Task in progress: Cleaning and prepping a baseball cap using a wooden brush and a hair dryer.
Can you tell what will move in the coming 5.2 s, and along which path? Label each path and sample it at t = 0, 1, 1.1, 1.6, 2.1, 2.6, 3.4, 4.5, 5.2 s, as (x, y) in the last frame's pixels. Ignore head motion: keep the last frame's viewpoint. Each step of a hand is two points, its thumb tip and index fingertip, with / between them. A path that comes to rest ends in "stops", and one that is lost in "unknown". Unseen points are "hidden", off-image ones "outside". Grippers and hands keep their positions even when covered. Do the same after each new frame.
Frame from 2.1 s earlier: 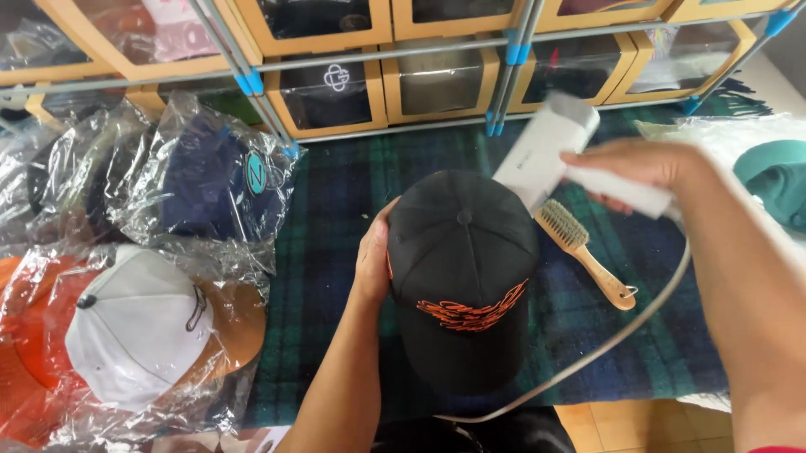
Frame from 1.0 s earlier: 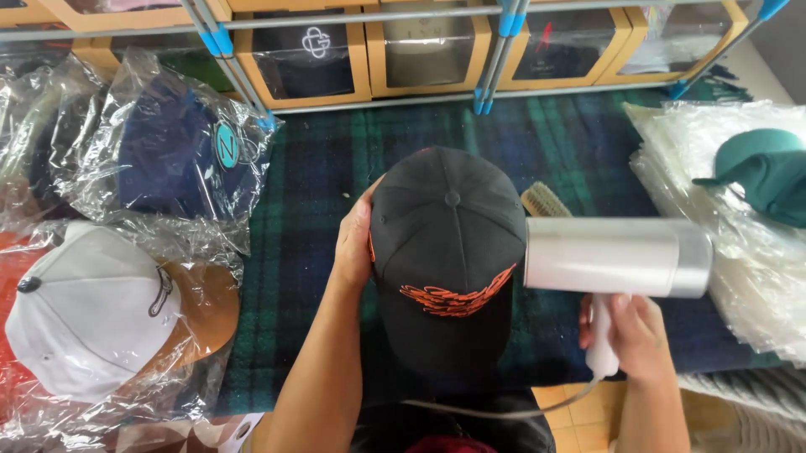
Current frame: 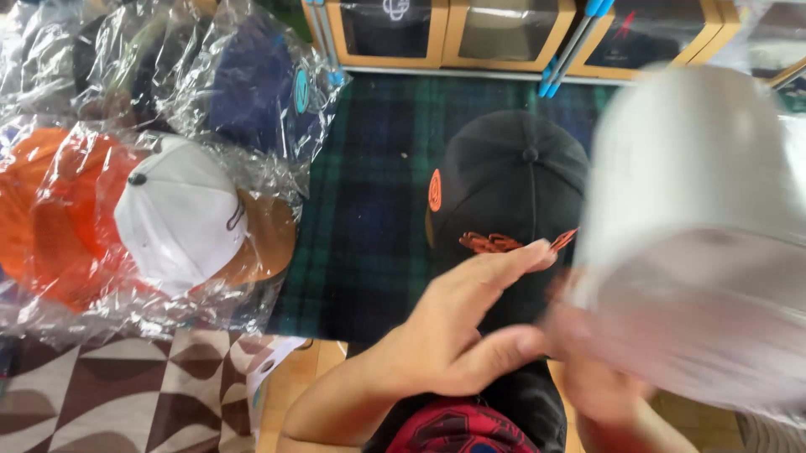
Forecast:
white handheld hair dryer: (699, 239) (346, 152) (341, 156) (348, 153) stops
wooden bristle brush: (634, 213) (614, 207) (635, 179) (540, 100) (521, 105) (547, 137) (532, 115) (587, 181) (585, 236)
left hand: (534, 329)/(545, 281) (341, 165)/(339, 181) (338, 172)/(324, 186) (433, 145)/(442, 143) (424, 151)/(441, 154) (424, 154)/(444, 159) (424, 156)/(444, 160) (429, 158)/(447, 162) (429, 158)/(444, 166)
right hand: (601, 294)/(600, 301) (629, 244)/(638, 236) (647, 225)/(660, 214) (585, 123)/(571, 113) (572, 119)/(552, 109) (605, 145)/(580, 117) (562, 103)/(551, 98) (623, 185)/(606, 177) (602, 249)/(591, 236)

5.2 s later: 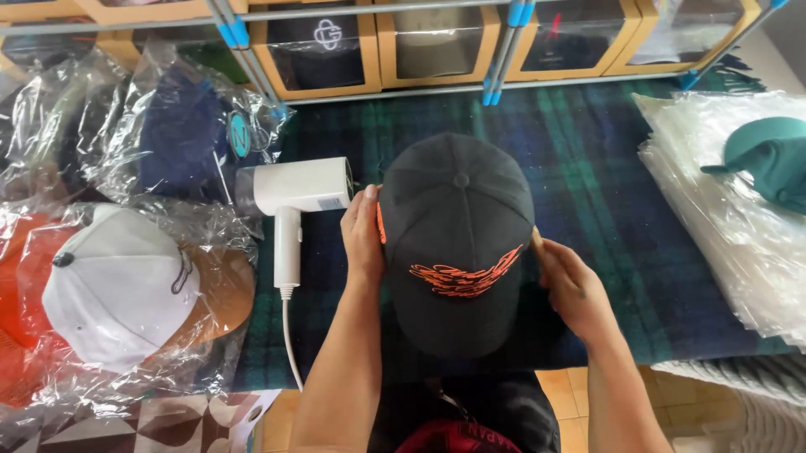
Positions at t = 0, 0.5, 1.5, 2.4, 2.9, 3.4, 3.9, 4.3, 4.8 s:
wooden bristle brush: (536, 242) (527, 132) (362, 192) (399, 286) (441, 223) (489, 136) (578, 189) (497, 315) (583, 185)
left hand: (370, 190)/(388, 194) (335, 195)/(347, 187) (364, 188)/(352, 192) (410, 322)/(387, 321) (359, 194)/(362, 197) (373, 191)/(385, 175) (385, 169)/(405, 155) (379, 175)/(401, 166) (377, 182)/(398, 173)
right hand: (554, 253)/(543, 241) (559, 166)/(554, 156) (515, 220)/(516, 188) (432, 350)/(431, 312) (490, 232)/(466, 204) (509, 135)/(524, 164) (608, 231)/(607, 209) (524, 338)/(522, 315) (596, 229)/(601, 218)

